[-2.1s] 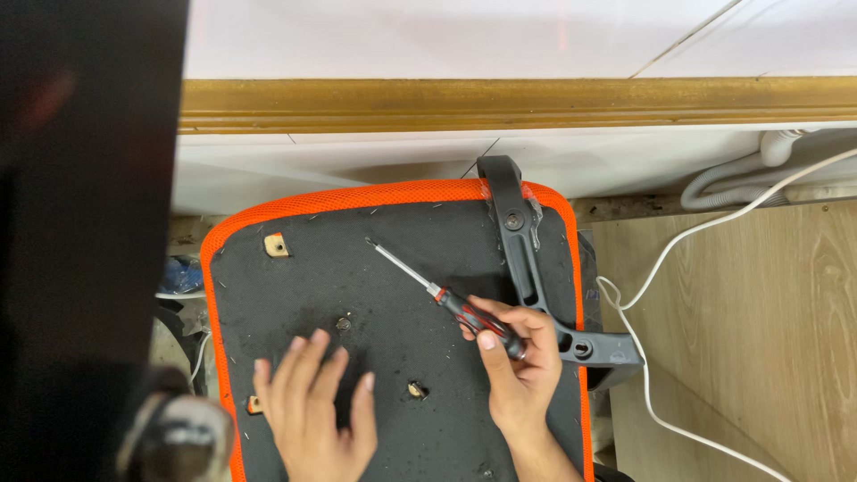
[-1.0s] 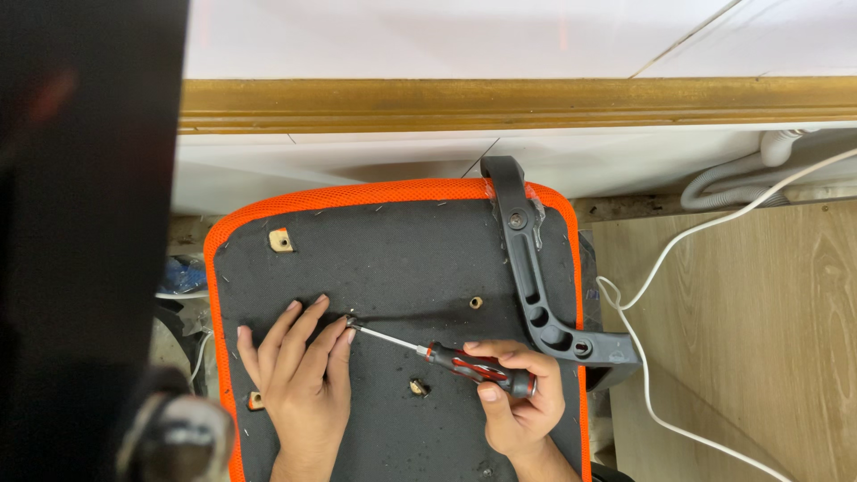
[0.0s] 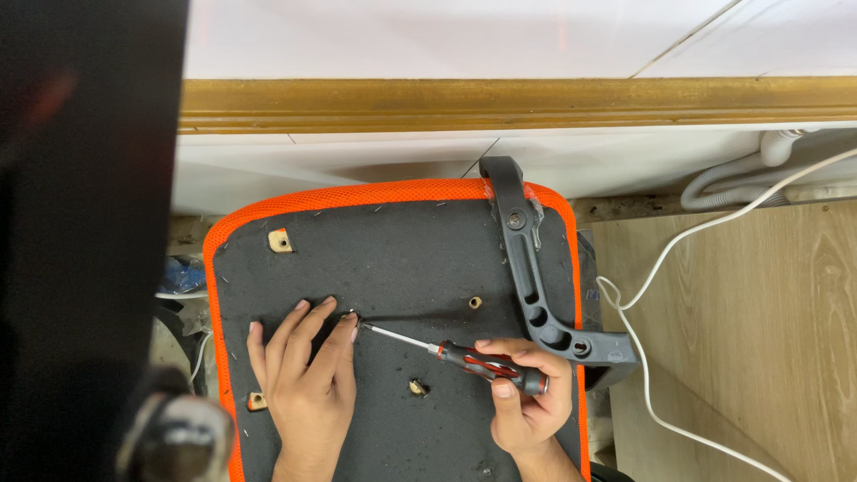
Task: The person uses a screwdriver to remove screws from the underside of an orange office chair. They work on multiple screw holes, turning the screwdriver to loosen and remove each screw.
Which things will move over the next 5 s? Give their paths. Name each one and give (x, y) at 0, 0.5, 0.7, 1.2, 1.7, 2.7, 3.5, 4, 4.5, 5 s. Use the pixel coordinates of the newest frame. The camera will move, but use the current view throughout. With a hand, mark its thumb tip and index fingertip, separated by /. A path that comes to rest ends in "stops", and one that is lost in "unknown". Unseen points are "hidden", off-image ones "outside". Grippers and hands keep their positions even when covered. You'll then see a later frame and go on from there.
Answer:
left hand: (351, 335)/(351, 320) (335, 346)/(348, 315) (334, 344)/(347, 318) (361, 350)/(348, 317) (375, 363)/(347, 311) stops
right hand: (500, 379)/(520, 356) (483, 395)/(508, 368) (486, 395)/(507, 375) (475, 384)/(507, 360) (471, 377)/(502, 362) (502, 371)/(513, 364) (487, 358)/(512, 340) (477, 367)/(506, 343) (471, 374)/(510, 351) (480, 368)/(512, 349)

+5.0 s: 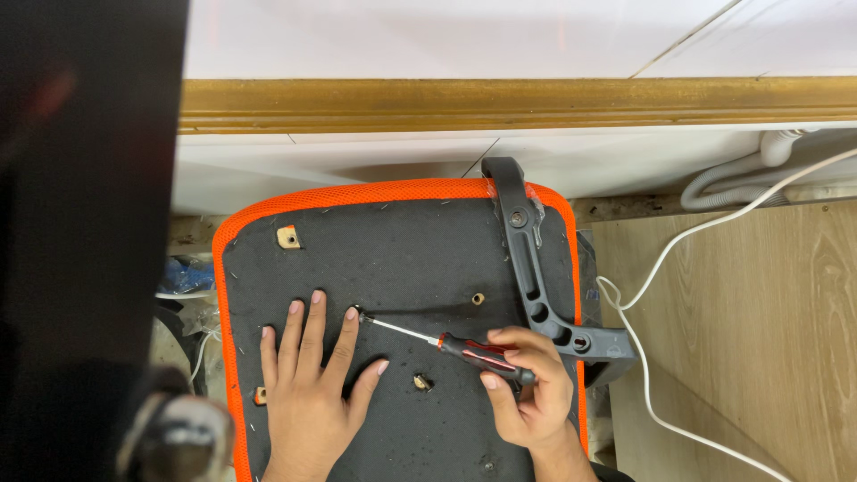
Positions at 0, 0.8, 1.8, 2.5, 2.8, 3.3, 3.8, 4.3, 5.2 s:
left hand: (383, 363)/(352, 314) (391, 365)/(351, 311) (412, 371)/(346, 300) stops
right hand: (482, 370)/(514, 351) (468, 382)/(499, 365) (469, 374)/(503, 355) (471, 381)/(508, 355) (472, 384)/(504, 359) (470, 381)/(496, 365) (473, 381)/(499, 357) (470, 376)/(501, 358) (463, 380)/(499, 356)

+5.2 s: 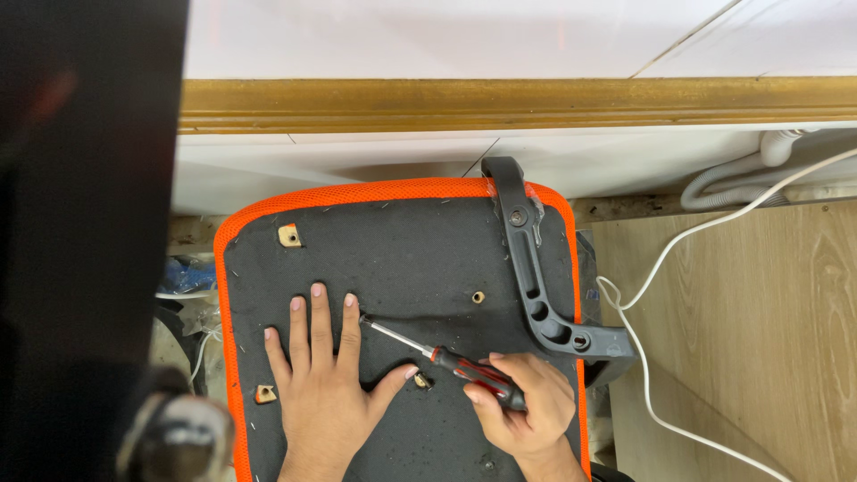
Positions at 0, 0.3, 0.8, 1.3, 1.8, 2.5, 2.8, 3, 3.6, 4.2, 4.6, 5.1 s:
red and black screwdriver: (446, 357) (446, 360) (446, 358) (446, 357) (446, 360) (445, 351) (445, 349) (445, 348) (442, 350) (441, 348) (449, 355) (505, 344)
left hand: (413, 368)/(348, 301) (413, 368)/(348, 300) (412, 368)/(347, 300) (412, 369)/(347, 301) (412, 366)/(347, 300) (413, 361)/(350, 296) (414, 362)/(351, 294) (412, 365)/(351, 297) (390, 361)/(356, 312) (389, 366)/(354, 313) (390, 370)/(363, 321) (394, 366)/(363, 317)
right hand: (466, 380)/(502, 355) (468, 382)/(500, 357) (470, 382)/(504, 358) (469, 381)/(501, 361) (470, 386)/(501, 364) (467, 370)/(499, 351) (469, 368)/(497, 351) (470, 361)/(497, 347) (462, 363)/(493, 347) (469, 368)/(495, 352) (475, 379)/(503, 366) (539, 369)/(583, 365)

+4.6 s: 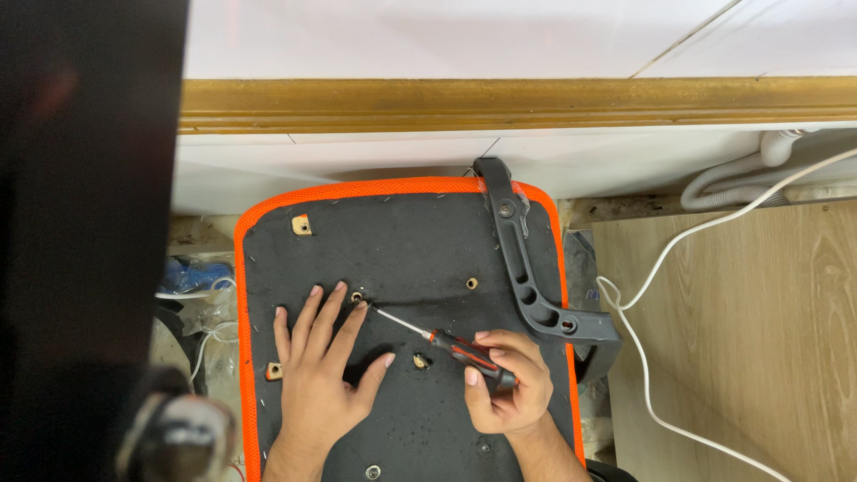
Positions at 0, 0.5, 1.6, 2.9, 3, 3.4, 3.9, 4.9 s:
red and black screwdriver: (446, 341) (500, 331) (525, 337) (481, 343) (475, 348) (447, 338) (425, 342) (453, 341)
small black screw: (424, 359) (424, 359) hidden hidden hidden (351, 312) (356, 310) (366, 307)
left hand: (389, 356)/(363, 308) (393, 353)/(363, 305) (424, 371)/(429, 355) (337, 329)/(338, 314) (336, 330)/(339, 313) (348, 330)/(349, 318) (354, 331)/(360, 309) (353, 326)/(359, 298)
right hand: (471, 365)/(498, 351) (533, 355)/(575, 350) (552, 375)/(585, 347) (511, 367)/(533, 339) (504, 377)/(529, 352) (470, 370)/(489, 352) (449, 379)/(465, 354) (502, 361)/(505, 339)

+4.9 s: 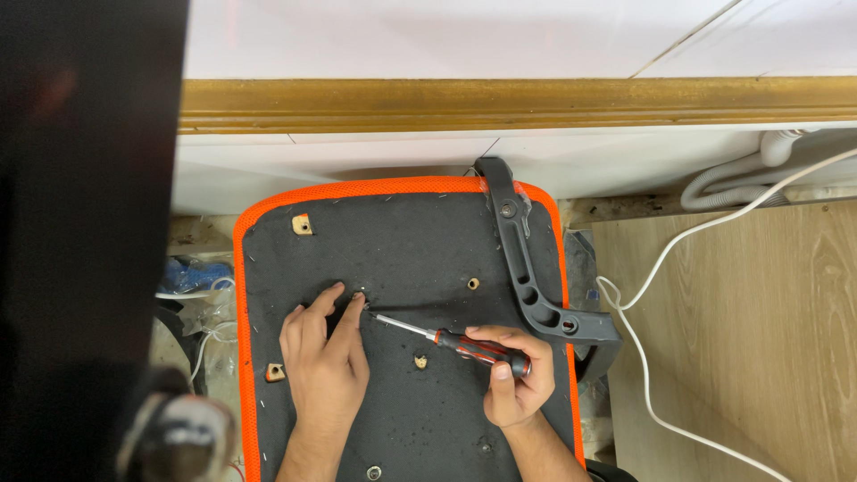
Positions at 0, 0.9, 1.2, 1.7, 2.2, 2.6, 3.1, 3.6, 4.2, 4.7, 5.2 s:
red and black screwdriver: (453, 341) (443, 342) (444, 337) (440, 338) (439, 345) (438, 341) (439, 343) (437, 344) (433, 352) (416, 303) (416, 301)
left hand: (352, 326)/(358, 298) (365, 329)/(360, 293) (374, 334)/(358, 291) (379, 342)/(357, 297) (381, 340)/(355, 296) (381, 340)/(353, 296) (382, 340)/(354, 296) (382, 340)/(354, 296) (382, 340)/(353, 296) (436, 403)/(435, 378) (469, 419)/(462, 398)
right hand: (501, 361)/(504, 339) (468, 367)/(497, 352) (469, 360)/(497, 345) (467, 367)/(491, 349) (456, 376)/(491, 355) (462, 370)/(494, 349) (460, 373)/(493, 348) (458, 372)/(490, 344) (450, 379)/(481, 368) (419, 351)/(412, 337) (420, 354)/(409, 326)

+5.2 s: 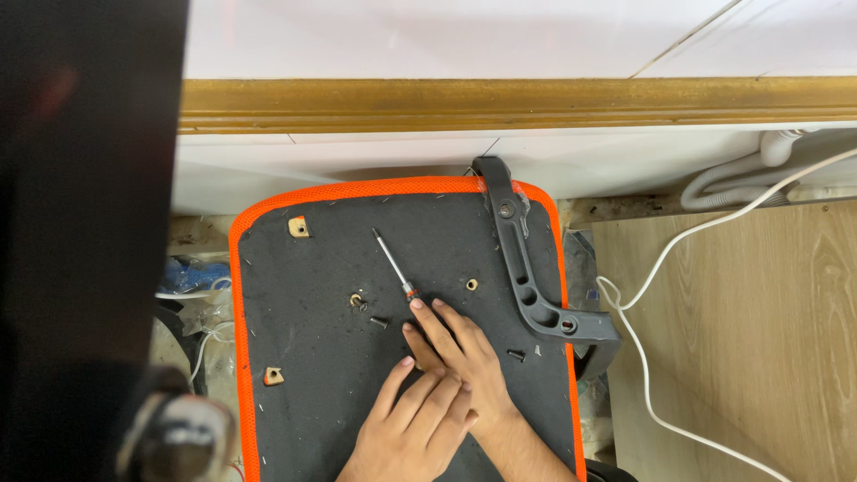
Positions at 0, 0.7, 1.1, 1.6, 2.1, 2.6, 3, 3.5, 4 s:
red and black screwdriver: (415, 300) (427, 300) (449, 343) (435, 346) (443, 340) (447, 335) stops
left hand: (468, 419)/(461, 398) (395, 359)/(382, 345) (367, 339)/(351, 305) (370, 339)/(353, 302) (371, 340)/(352, 301) (378, 344)/(353, 302) stops
right hand: (419, 353)/(408, 326) (438, 338)/(433, 319) (488, 368)/(509, 352) (470, 370)/(490, 355) (481, 362)/(498, 352) (493, 362)/(503, 341) (483, 361)/(497, 339) (485, 360)/(497, 343) (488, 361)/(501, 346)

